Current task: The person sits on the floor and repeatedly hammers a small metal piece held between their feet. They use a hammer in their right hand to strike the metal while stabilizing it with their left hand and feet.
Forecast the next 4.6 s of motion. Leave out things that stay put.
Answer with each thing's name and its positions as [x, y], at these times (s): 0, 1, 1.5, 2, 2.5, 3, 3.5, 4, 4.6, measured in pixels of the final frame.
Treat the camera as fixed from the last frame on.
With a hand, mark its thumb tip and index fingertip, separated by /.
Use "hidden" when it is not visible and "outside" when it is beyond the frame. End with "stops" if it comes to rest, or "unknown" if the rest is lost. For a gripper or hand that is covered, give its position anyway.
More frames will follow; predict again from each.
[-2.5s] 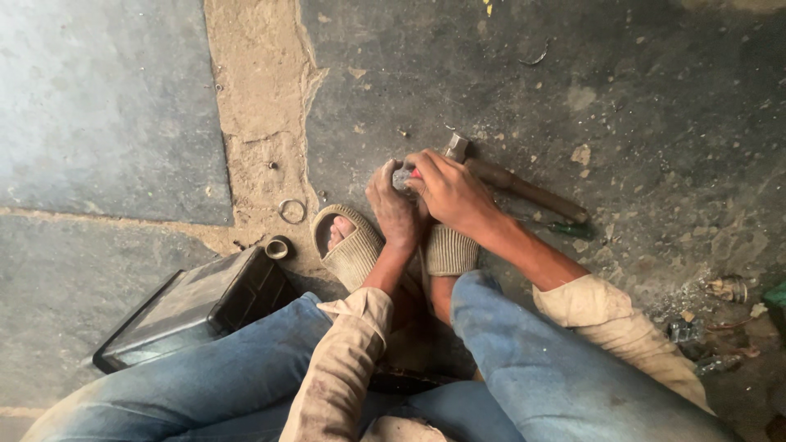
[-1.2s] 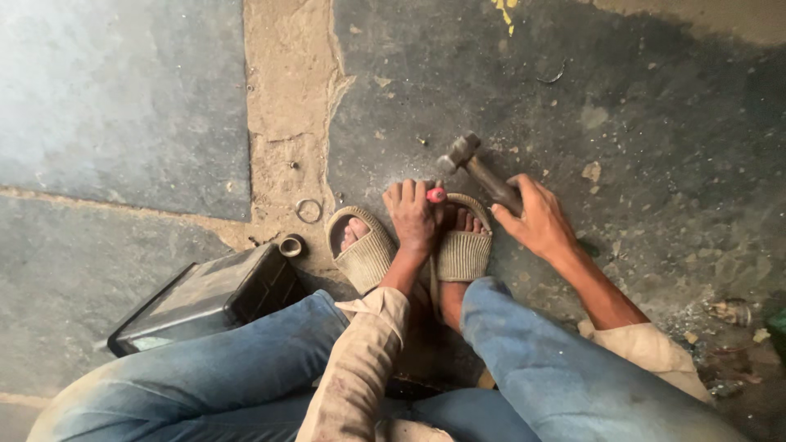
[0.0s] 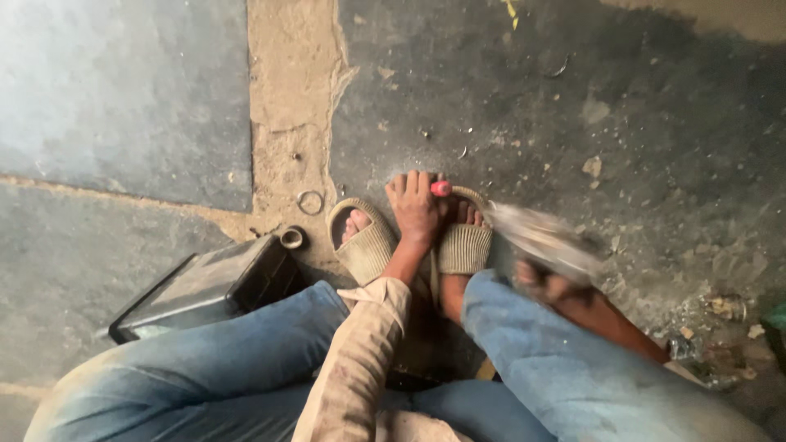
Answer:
hammer with wooden handle: [543, 249] [517, 169] [517, 169] [517, 169] [517, 169] [517, 169] [517, 169] [524, 169] [516, 202]
red-handled screwdriver: [440, 189] [462, 164] [450, 182] [446, 183] [443, 183] [437, 182] [424, 183] [413, 191] [431, 195]
left hand: [442, 176]/[432, 180] [440, 185]/[415, 162] [389, 179]/[387, 173] [386, 177]/[386, 178] [400, 181]/[405, 177] [431, 194]/[427, 174] [422, 192]/[419, 176] [422, 197]/[421, 185] [437, 195]/[430, 181]
right hand: [507, 250]/[526, 227] [469, 155]/[472, 142] [456, 181]/[460, 167] [452, 186]/[451, 168] [443, 187]/[445, 171] [442, 182]/[437, 153] [500, 189]/[533, 166] [509, 185]/[534, 166] [500, 229]/[512, 210]

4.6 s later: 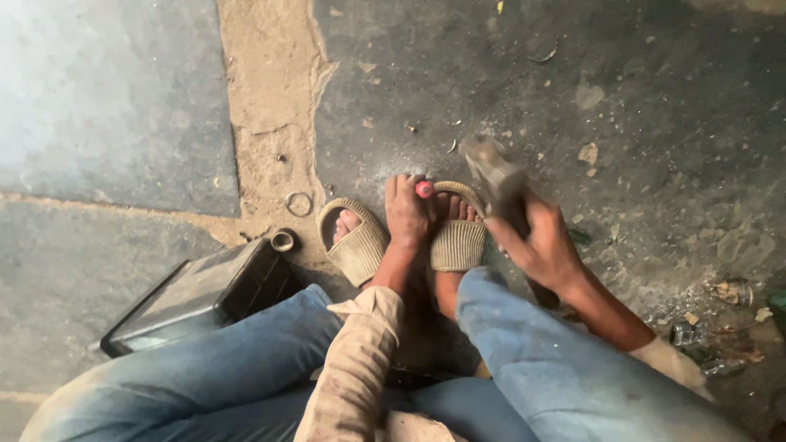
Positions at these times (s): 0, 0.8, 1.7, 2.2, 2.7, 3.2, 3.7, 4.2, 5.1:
hammer with wooden handle: [506, 196] [499, 212] [503, 172] [500, 181] [500, 181] [500, 181] [500, 181] [503, 179] [481, 210]
red-handled screwdriver: [424, 189] [431, 182] [430, 183] [432, 154] [434, 176] [429, 177] [423, 181] [428, 184] [433, 175]
left hand: [430, 189]/[422, 174] [435, 175]/[424, 166] [436, 182]/[426, 170] [434, 180]/[403, 156] [429, 184]/[398, 156] [435, 189]/[408, 159] [429, 185]/[418, 164] [436, 182]/[429, 173] [445, 183]/[432, 164]
right hand: [494, 223]/[506, 202] [495, 229]/[496, 201] [494, 182]/[518, 163] [438, 149]/[435, 128] [441, 178]/[441, 156] [430, 181]/[429, 159] [419, 188]/[416, 161] [497, 190]/[522, 173] [485, 231]/[499, 207]

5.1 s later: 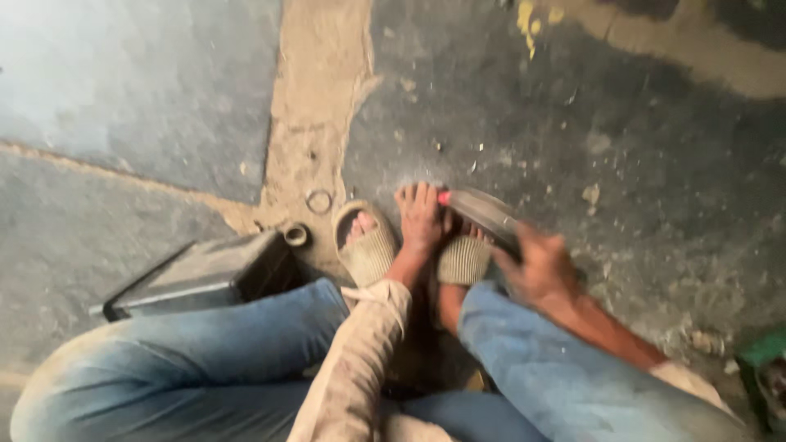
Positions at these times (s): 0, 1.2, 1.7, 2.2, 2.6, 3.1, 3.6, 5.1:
hammer with wooden handle: [497, 228] [524, 200] [524, 200] [524, 200] [524, 200] [524, 200] [519, 201] [603, 272]
red-handled screwdriver: [443, 198] [442, 203] [458, 168] [453, 190] [444, 191] [438, 196] [443, 197] [444, 193]
left hand: [454, 207]/[445, 187] [449, 204]/[441, 188] [456, 199]/[428, 170] [441, 201]/[410, 168] [446, 209]/[421, 172] [439, 204]/[437, 185] [447, 197]/[443, 184] [450, 197]/[444, 183]
right hand: [492, 252]/[507, 233] [466, 229]/[493, 186] [467, 154]/[463, 148] [459, 186]/[461, 175] [444, 193]/[444, 177] [459, 198]/[470, 166] [522, 205]/[521, 210] [523, 251]/[530, 243]

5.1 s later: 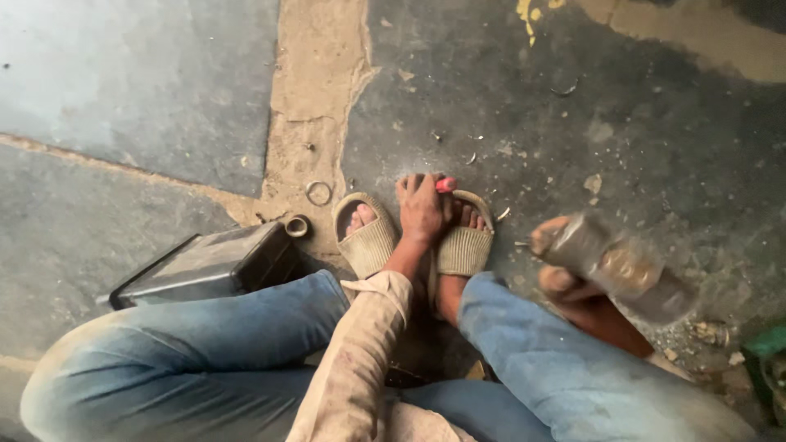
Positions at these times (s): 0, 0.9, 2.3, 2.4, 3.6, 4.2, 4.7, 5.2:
hammer with wooden handle: [602, 264] [516, 187] [516, 187] [516, 187] [516, 187] [510, 188] [529, 188] [581, 177]
small round metal piece: hidden [429, 182] [431, 197] [430, 199] hidden hidden hidden hidden
left hand: [451, 190]/[445, 176] [454, 193]/[429, 165] [451, 199]/[419, 164] [451, 199]/[417, 163] [440, 188]/[433, 165] [437, 189]/[430, 170] [443, 186]/[435, 171] [449, 183]/[437, 171]
right hand: [522, 243]/[530, 234] [441, 178]/[442, 161] [451, 179]/[452, 163] [454, 177]/[455, 160] [444, 171]/[443, 149] [498, 203]/[524, 184] [519, 208]/[522, 202] [554, 222]/[547, 206]

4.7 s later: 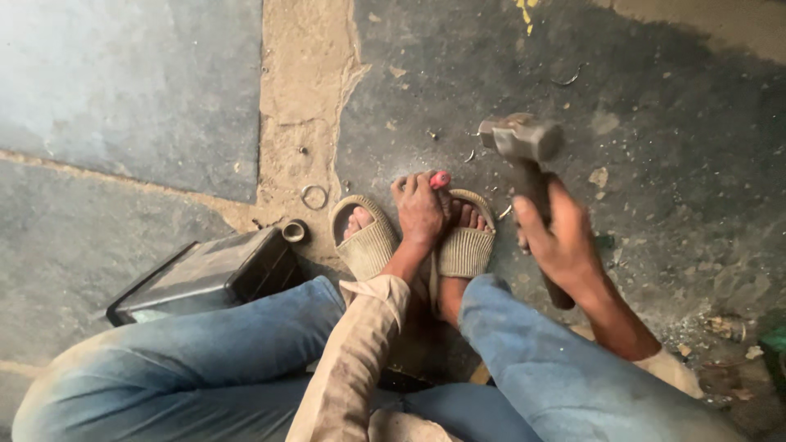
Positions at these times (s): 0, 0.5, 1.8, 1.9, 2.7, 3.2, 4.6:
hammer with wooden handle: [531, 184] [584, 173] [526, 167] [526, 172] [525, 185] stops
red-handled screwdriver: [438, 180] [439, 178] [442, 179] [443, 181] [456, 163] [453, 183] [448, 181]
left hand: [443, 184]/[434, 168] [448, 180]/[436, 169] [448, 181]/[440, 169] [449, 181]/[438, 168] [451, 184]/[414, 154] [446, 193]/[411, 169] [446, 191]/[431, 163]
right hand: [520, 205]/[525, 198] [556, 222]/[550, 204] [514, 183]/[539, 180] [516, 186]/[543, 177] [457, 157]/[458, 134] [455, 186]/[459, 164] [446, 186]/[452, 164]

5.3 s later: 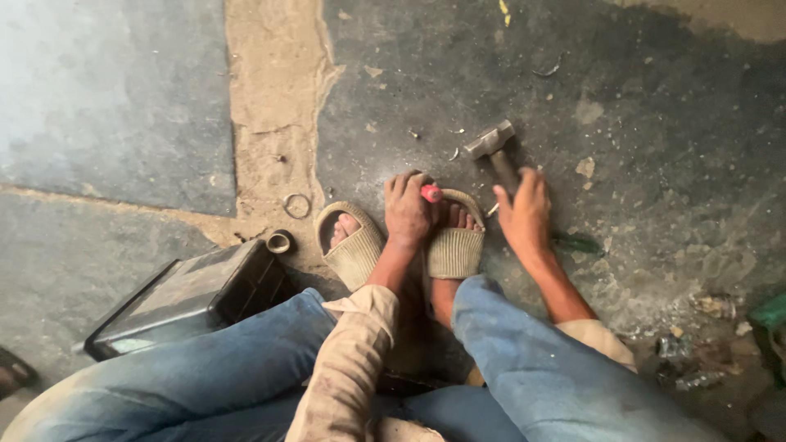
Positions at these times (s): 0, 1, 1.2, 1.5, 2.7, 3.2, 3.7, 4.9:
hammer with wooden handle: [507, 174] [487, 211] [638, 284] [502, 190] [501, 187] [501, 187] [501, 187] [568, 231]
red-handled screwdriver: [430, 193] [437, 187] [437, 187] [435, 185] [427, 188] [443, 162] [437, 175] [438, 187]
left hand: [436, 188]/[429, 176] [441, 182]/[431, 164] [446, 182]/[434, 167] [443, 179]/[432, 165] [437, 184]/[429, 164] [438, 184]/[407, 157] [429, 187]/[402, 159] [440, 189]/[431, 171]
right hand: [494, 185]/[519, 165] [485, 232]/[503, 206] [518, 252]/[525, 229] [497, 220]/[516, 201] [431, 212]/[431, 179] [454, 150]/[456, 135] [438, 176]/[440, 158] [541, 242]/[545, 208]

